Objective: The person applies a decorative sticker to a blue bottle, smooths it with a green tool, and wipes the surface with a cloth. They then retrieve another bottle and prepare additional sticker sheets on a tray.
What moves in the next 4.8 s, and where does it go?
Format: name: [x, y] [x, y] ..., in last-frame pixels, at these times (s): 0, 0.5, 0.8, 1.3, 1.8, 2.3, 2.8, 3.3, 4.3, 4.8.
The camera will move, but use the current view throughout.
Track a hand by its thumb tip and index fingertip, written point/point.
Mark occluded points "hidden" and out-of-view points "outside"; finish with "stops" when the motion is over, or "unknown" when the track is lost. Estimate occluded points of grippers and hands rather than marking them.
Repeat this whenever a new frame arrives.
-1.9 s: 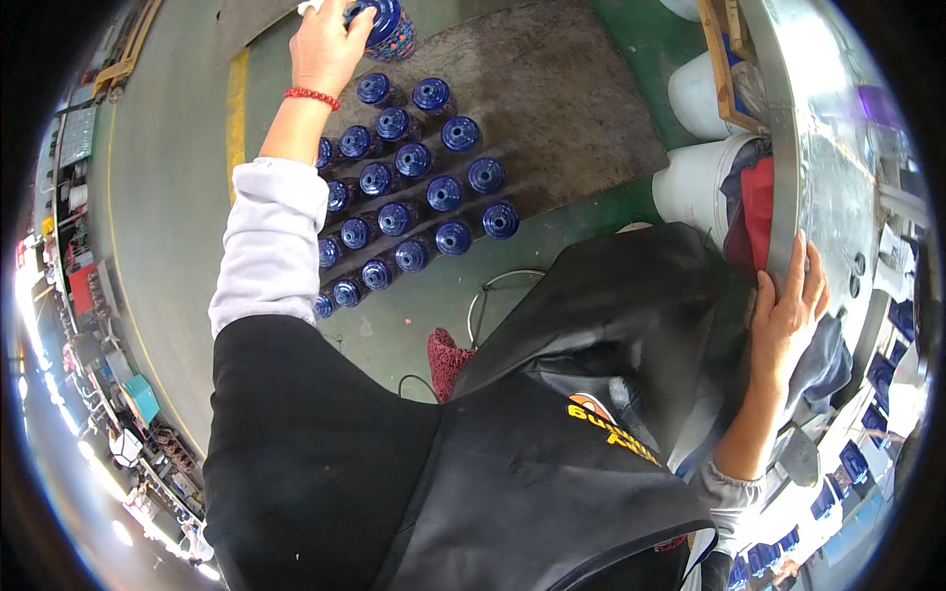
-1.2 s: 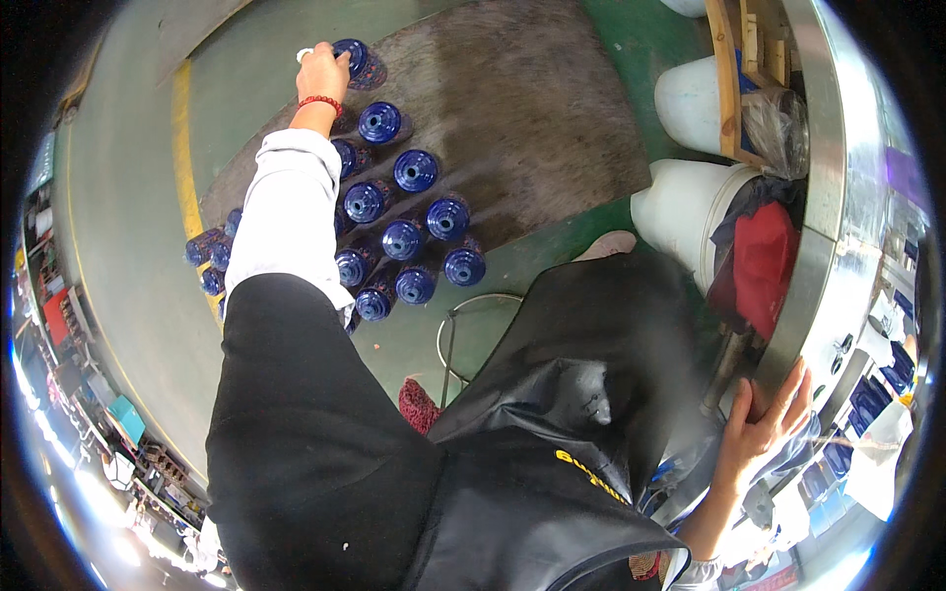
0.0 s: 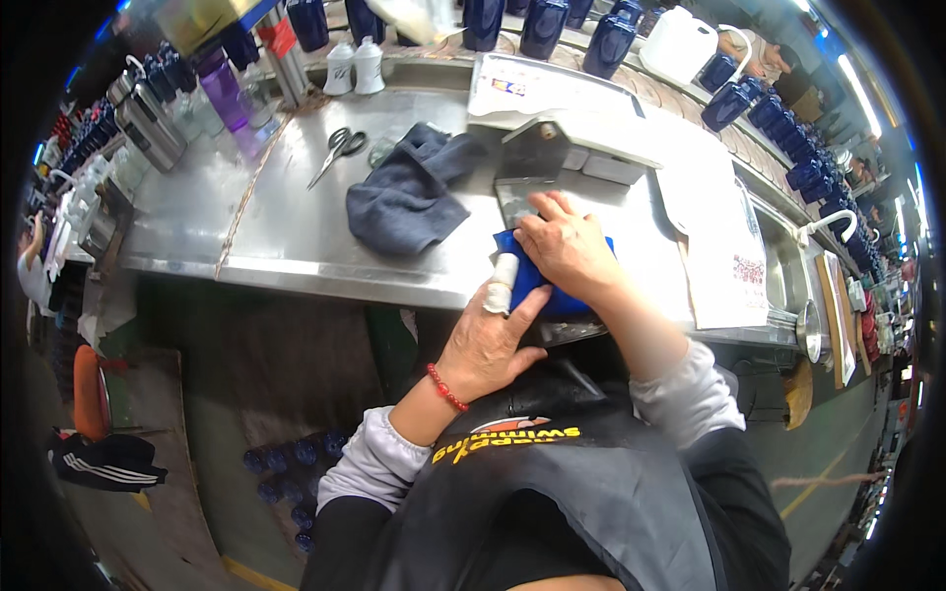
plain dark blue bottle: [609, 44] [609, 44] [609, 44] [642, 43] [677, 205] [619, 199] [629, 193] [608, 203] [610, 205] [621, 199]
folded bright blue cloth: [554, 276] [603, 264] [603, 264] [603, 264] [603, 264] [603, 264] [572, 281] [590, 277] stops
left hand: [538, 355]/[548, 288] [574, 314]/[574, 258] [583, 237]/[572, 230] [568, 217]/[559, 215] [683, 166]/[663, 155] [598, 138]/[620, 158] [593, 127]/[627, 151] [605, 147]/[588, 152] [602, 273]/[588, 196] [691, 323]/[693, 308]
right hand: [522, 238]/[528, 229] [659, 186]/[650, 168] [619, 19]/[627, 15] [651, 30]/[659, 27] [695, 129]/[660, 135] [647, 169]/[624, 170] [603, 308]/[598, 277] [641, 320]/[643, 287] [752, 252]/[750, 265] [749, 295]/[750, 286]

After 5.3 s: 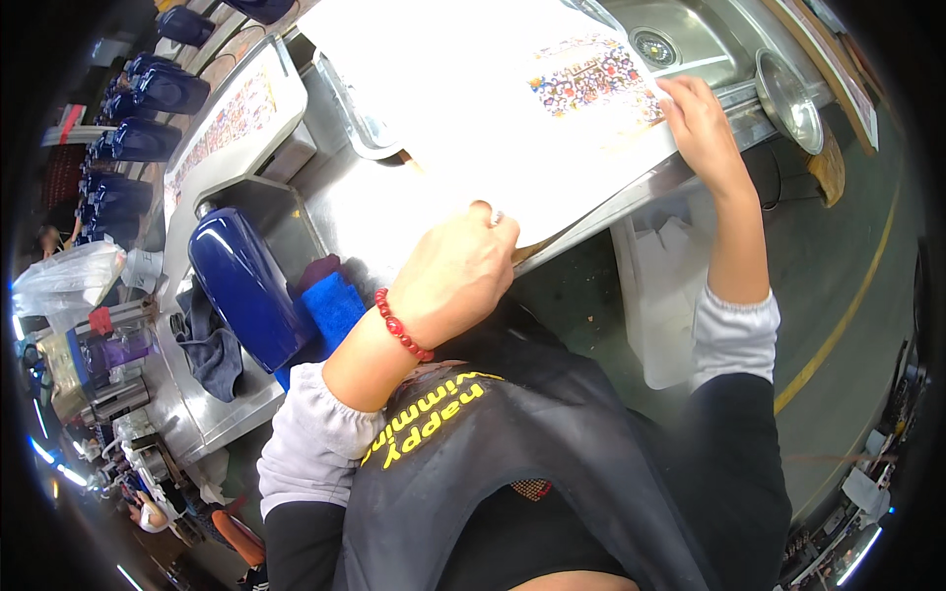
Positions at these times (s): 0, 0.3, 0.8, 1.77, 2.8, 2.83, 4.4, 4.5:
white backing sheet with one floral decal: [510, 103] [512, 78] [520, 105] [496, 102] [473, 48] [464, 41] [489, 77] [488, 79]
green scraper: hidden hidden [562, 294] [547, 284] [685, 80] [679, 70] [699, 83] [698, 87]
left hand: [499, 254]/[492, 244] [468, 230]/[471, 226] [486, 258]/[496, 248] [510, 246]/[503, 213] [383, 156]/[393, 144] [386, 160]/[395, 147] [488, 239]/[496, 215] [489, 242]/[490, 225]
right hand: [662, 98]/[659, 85] [673, 72]/[673, 69] [550, 233]/[522, 254] [530, 235]/[515, 237] [675, 0]/[641, 38] outside/[641, 30] [638, 14]/[667, 72] [644, 29]/[670, 77]

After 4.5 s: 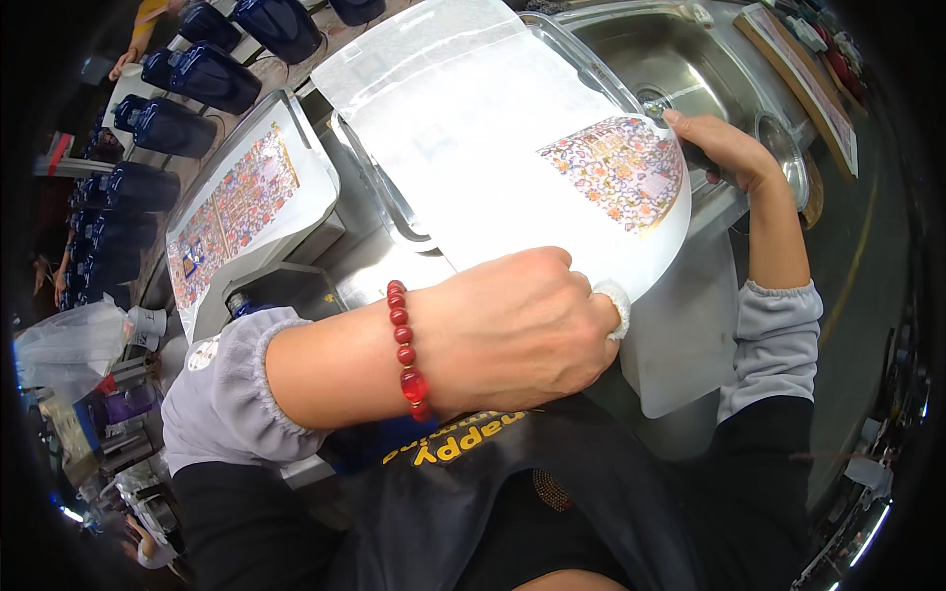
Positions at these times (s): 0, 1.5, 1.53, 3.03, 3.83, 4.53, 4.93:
white backing sheet with one floral decal: [535, 185] [489, 117] [482, 116] [504, 151] [492, 153] [466, 173] [451, 188]
translucent white cover paper: [411, 47] [411, 47] [411, 47] [438, 70] [425, 79] [458, 77] [449, 76]
left hand: [551, 356]/[551, 341] outside outside [569, 20]/[560, 17] [541, 16]/[537, 19] [546, 14]/[553, 10] [531, 12]/[544, 4]
right hand: [663, 115]/[681, 159] [648, 163]/[652, 154] [651, 163]/[653, 156] [568, 14]/[604, 26] [567, 47]/[574, 23] [571, 100]/[582, 96] [552, 191]/[569, 185]

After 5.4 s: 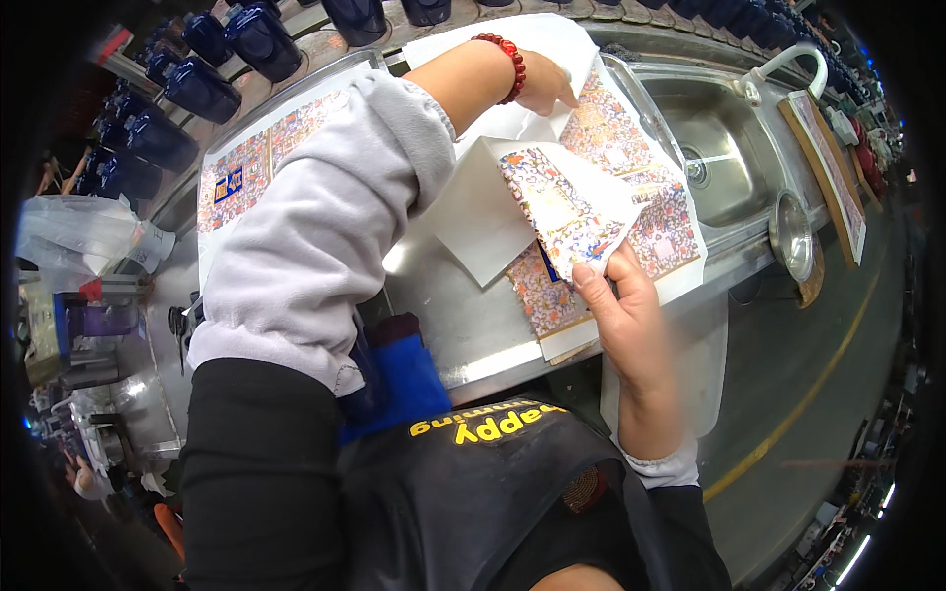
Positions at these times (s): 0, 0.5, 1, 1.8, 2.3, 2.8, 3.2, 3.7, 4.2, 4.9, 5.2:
white backing sheet with one floral decal: [532, 210] [585, 331] [775, 357] [782, 390] [780, 394] [763, 485] [770, 481] [806, 372] [808, 350] [835, 121] [647, 35]
translucent white cover paper: [532, 52] [516, 76] [515, 95] [503, 54] outside [699, 302] [684, 372] stops
full sheet of floral decals: [621, 185] [621, 185] [621, 185] [621, 185] [621, 185] [621, 185] [621, 185] [621, 185] [564, 170] [593, 175] [610, 237]
left hand: [541, 108]/[573, 107] [506, 139]/[553, 119] [520, 163]/[523, 123] [497, 91]/[486, 75] outside [817, 310]/[820, 310] [683, 388]/[694, 371] [474, 79]/[461, 71] [410, 50]/[406, 50] [645, 239]/[643, 228] [697, 354]/[692, 339]
right hand: [576, 267]/[570, 266] [674, 400]/[665, 343] [770, 454]/[832, 451] [765, 470]/[817, 465] [766, 466]/[813, 465] [779, 526]/[798, 531] [769, 522]/[784, 523] [808, 431]/[821, 429] [814, 405]/[825, 400] [826, 95]/[815, 83] outside

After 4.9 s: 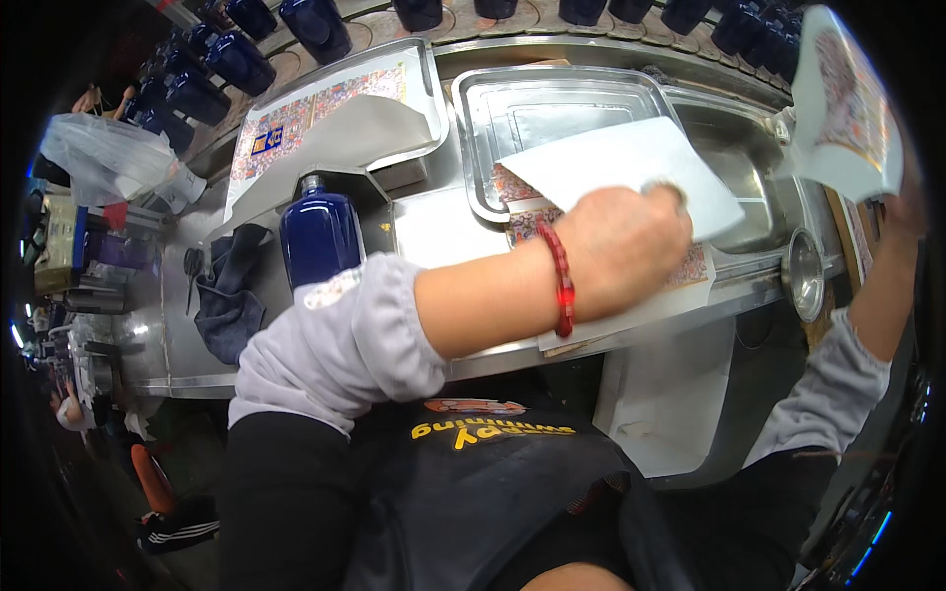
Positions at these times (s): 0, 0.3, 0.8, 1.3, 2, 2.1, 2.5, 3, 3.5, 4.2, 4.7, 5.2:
white backing sheet with one floral decal: [843, 111] [666, 37] [542, 140] [545, 150] [570, 128] [569, 128] [547, 127] [510, 126] stops
full sheet of floral decals: [606, 177] [617, 244] [609, 250] [621, 253] [607, 241] [607, 240] [619, 230] [648, 205] [605, 174] [624, 168] [634, 185] [595, 155]
floral decal with blue label: hidden hidden hidden hidden hidden hidden hidden [768, 92] [556, 28] [692, 110] [735, 142] [617, 75]
left hand: [649, 245]/[649, 234] [687, 369]/[684, 352] [659, 360]/[659, 347] [670, 384]/[664, 371] [640, 372]/[660, 352] [640, 373]/[665, 348] [625, 287]/[614, 278] [250, 214]/[264, 206] outside [594, 26]/[590, 38] [500, 136]/[495, 127] [487, 42]/[481, 32]
right hand: [853, 129]/[844, 119] outside [635, 119]/[646, 125] [723, 162]/[708, 146] [677, 151]/[664, 135] [687, 169]/[670, 146] [783, 227]/[775, 204] [733, 234]/[746, 188] [704, 220]/[716, 194] [822, 119]/[818, 108] [858, 150]/[849, 135] [727, 13]/[717, 3]

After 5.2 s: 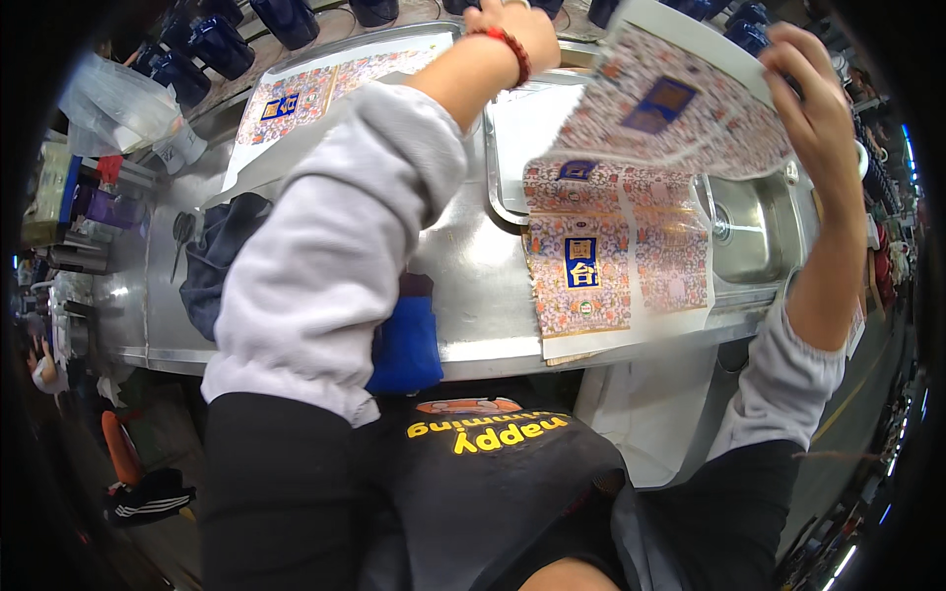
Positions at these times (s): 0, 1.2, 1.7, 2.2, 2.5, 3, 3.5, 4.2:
plain dark blue bottle: [336, 248] [336, 248] [336, 248] [336, 248] [336, 248] [326, 267] [301, 280] [328, 273]
full sheet of floral decals: [636, 177] [593, 172] stops
floral decal with blue label: [661, 103] [548, 67] [542, 46] outside [674, 116] [730, 222] [742, 215] [639, 134]
left hand: [537, 45]/[530, 33] [241, 307]/[234, 284] [264, 314]/[258, 291] [273, 311]/[273, 291] [293, 305]/[292, 280] [365, 352]/[304, 278] [317, 342]/[274, 266] [361, 342]/[307, 274]
right hand: [777, 71]/[769, 60] [562, 40]/[563, 33] [552, 11]/[551, 5] outside [706, 9]/[709, 13] [734, 233]/[738, 241] [760, 198]/[768, 198] [682, 98]/[704, 103]

